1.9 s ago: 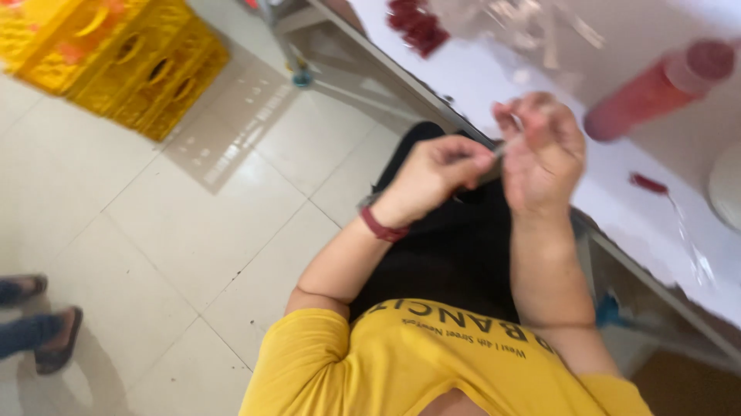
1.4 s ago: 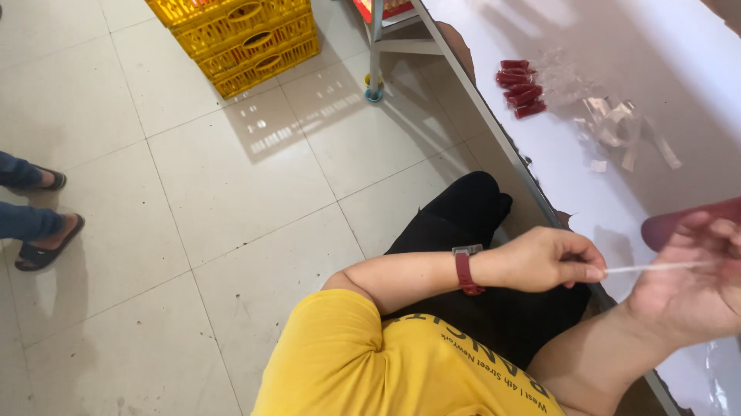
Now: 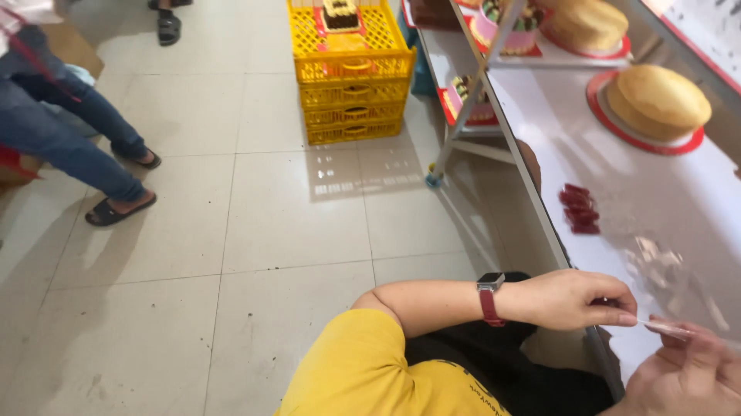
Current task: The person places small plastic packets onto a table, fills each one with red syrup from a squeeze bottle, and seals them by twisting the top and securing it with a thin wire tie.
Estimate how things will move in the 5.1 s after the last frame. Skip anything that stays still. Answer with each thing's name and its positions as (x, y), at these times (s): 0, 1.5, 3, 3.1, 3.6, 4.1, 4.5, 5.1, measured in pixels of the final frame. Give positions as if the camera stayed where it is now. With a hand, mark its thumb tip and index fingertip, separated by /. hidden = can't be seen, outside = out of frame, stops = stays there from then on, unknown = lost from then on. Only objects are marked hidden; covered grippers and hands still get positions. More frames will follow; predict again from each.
clear plastic packet of red syrup: (652, 326) (684, 343) outside stops
clear plastic packet of red syrup: hidden hidden hidden hidden hidden (672, 234) (705, 306) (699, 342)
left hand: (627, 323)/(623, 317) (643, 337)/(646, 329) (607, 225)/(612, 217) (597, 204)/(598, 198) (604, 188)/(601, 186) (685, 221)/(686, 227) (707, 272)/(722, 290) (710, 322)/(710, 338)
right hand: (698, 342)/(677, 343) (740, 367)/(724, 360) outside outside outside (708, 342)/(735, 335) outside/(727, 265) outside

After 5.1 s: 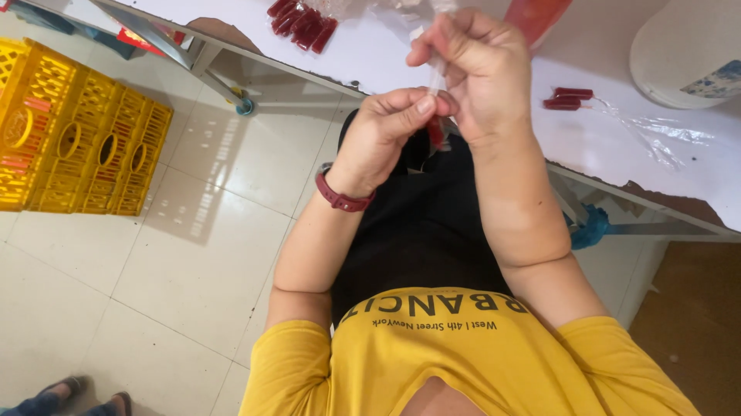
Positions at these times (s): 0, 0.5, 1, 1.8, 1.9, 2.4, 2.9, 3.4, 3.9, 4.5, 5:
clear plastic packet of red syrup: (435, 127) (415, 122) (409, 132) (417, 131) (416, 138) (424, 126) (457, 166) (434, 147) (417, 102) (426, 126) (423, 116)
left hand: (427, 101)/(445, 107) (398, 99)/(413, 109) (393, 119)/(399, 118) (411, 126)/(415, 116) (408, 124)/(415, 114) (419, 142)/(415, 138) (455, 174)/(464, 175) (408, 157)/(412, 152) (398, 117)/(418, 111) (408, 132)/(418, 141) (421, 139)/(418, 126)
right hand: (444, 21)/(437, 33) (447, 85)/(417, 104) (433, 124)/(404, 128) (437, 112)/(413, 119) (427, 121)/(413, 116) (427, 144)/(428, 133) (498, 131)/(497, 127) (535, 121)/(536, 109) (394, 129)/(398, 116) (419, 137)/(420, 134) (430, 126)/(431, 120)

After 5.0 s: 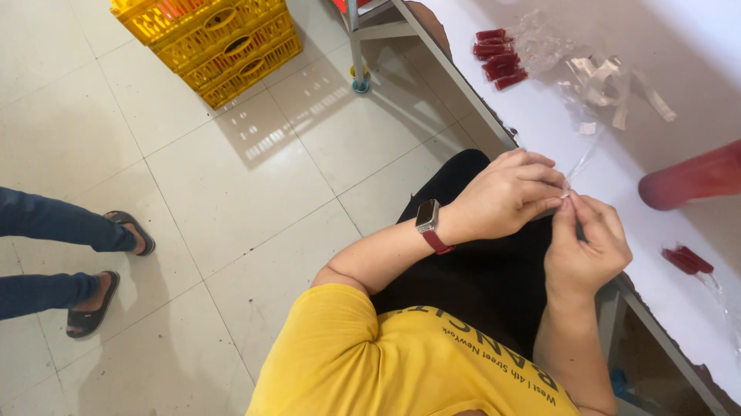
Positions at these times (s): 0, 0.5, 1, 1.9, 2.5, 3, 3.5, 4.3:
clear plastic packet of red syrup: (568, 188) (577, 192) (572, 196) (605, 248) (545, 209) (540, 192) (547, 172) (545, 177)
left hand: (557, 207)/(560, 194) (558, 200)/(563, 196) (560, 197)/(562, 193) (586, 251)/(573, 234) (542, 204)/(544, 199) (545, 186)/(552, 182) (528, 174)/(534, 165) (537, 184)/(531, 172)
right hand: (566, 199)/(571, 195) (563, 203)/(561, 210) (560, 208)/(558, 211) (711, 248)/(685, 254) (652, 220)/(643, 219) (600, 188)/(587, 178) (534, 187)/(548, 185) (553, 188)/(561, 180)

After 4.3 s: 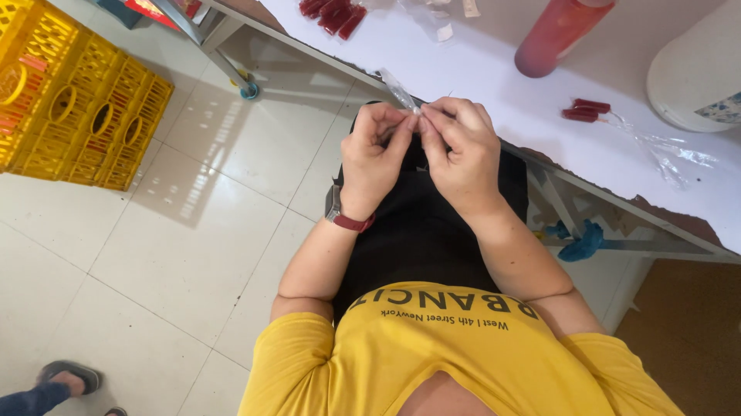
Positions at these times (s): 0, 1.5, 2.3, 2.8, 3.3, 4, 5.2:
clear plastic packet of red syrup: (413, 110) (468, 130) (587, 106) (597, 99) (590, 119) stops
clear plastic packet of red syrup: hidden hidden hidden hidden hidden (377, 13) (453, 114)
left hand: (411, 120)/(399, 112) (450, 146)/(455, 145) (551, 121)/(553, 112) (574, 110)/(579, 80) unknown
right hand: (421, 119)/(423, 108) (509, 99)/(498, 100) (678, 94)/(672, 97) (704, 124)/(722, 120) (697, 153)/(740, 151) (527, 96)/(541, 75) (474, 43)/(454, 48)

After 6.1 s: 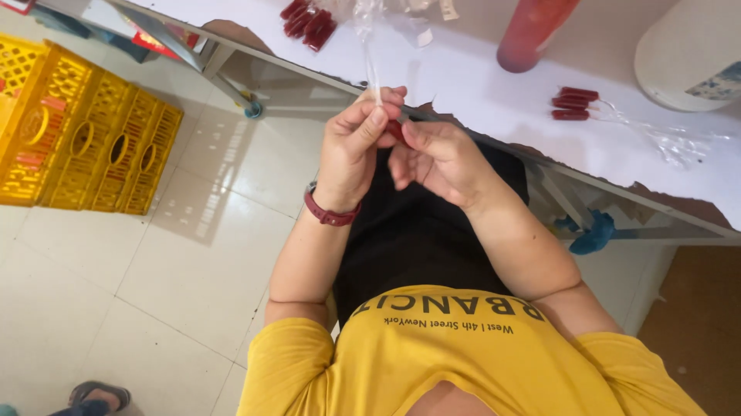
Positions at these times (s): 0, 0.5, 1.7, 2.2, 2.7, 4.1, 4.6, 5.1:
clear plastic packet of red syrup: (394, 127) (380, 134) (434, 168) (413, 193) (404, 157) (403, 144) (438, 159) (455, 152)
left hand: (381, 113)/(392, 117) (361, 128)/(368, 132) (422, 172)/(425, 167) (408, 184)/(414, 187) (405, 150)/(417, 149) (396, 139)/(397, 142) (421, 161)/(402, 166) (438, 171)/(431, 151)
right hand: (410, 125)/(387, 137) (404, 136)/(381, 132) (443, 176)/(443, 169) (475, 148)/(488, 146) (487, 154)/(509, 132) (409, 167)/(415, 167) (479, 135)/(462, 159) (536, 75)/(511, 104)

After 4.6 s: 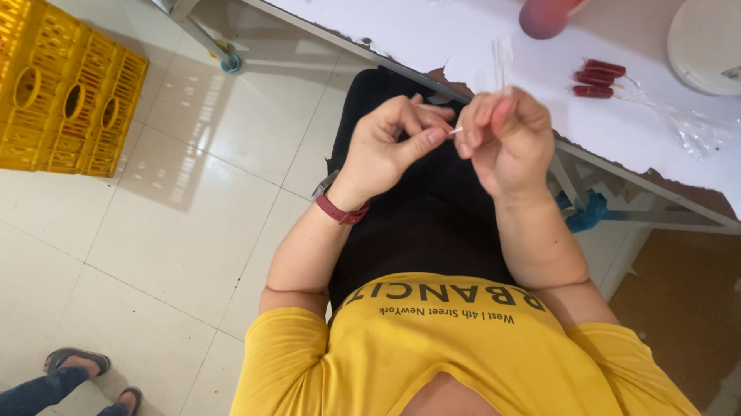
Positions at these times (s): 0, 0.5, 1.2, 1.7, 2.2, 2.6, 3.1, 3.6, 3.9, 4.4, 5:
clear plastic packet of red syrup: (456, 131) (474, 123) (419, 111) (415, 89) (417, 121) (421, 138) (412, 142) (457, 122) (523, 136) (603, 121) (569, 120)
left hand: (436, 130)/(414, 136) (453, 142)/(448, 119) (422, 80)/(426, 70) (410, 84)/(414, 70) (410, 100)/(404, 88) (408, 93)/(387, 92) (420, 104)/(430, 110) (449, 132)/(445, 132) (503, 140)/(503, 137) (588, 116)/(600, 77) outside
right hand: (509, 106)/(484, 131) (586, 35)/(549, 69) (469, 75)/(454, 73) (415, 101)/(426, 93) (433, 106)/(439, 97) (430, 113)/(431, 106) (460, 114)/(453, 112) (496, 100)/(491, 95) (620, 98)/(612, 100) (717, 136)/(737, 138) (684, 145)/(733, 139)

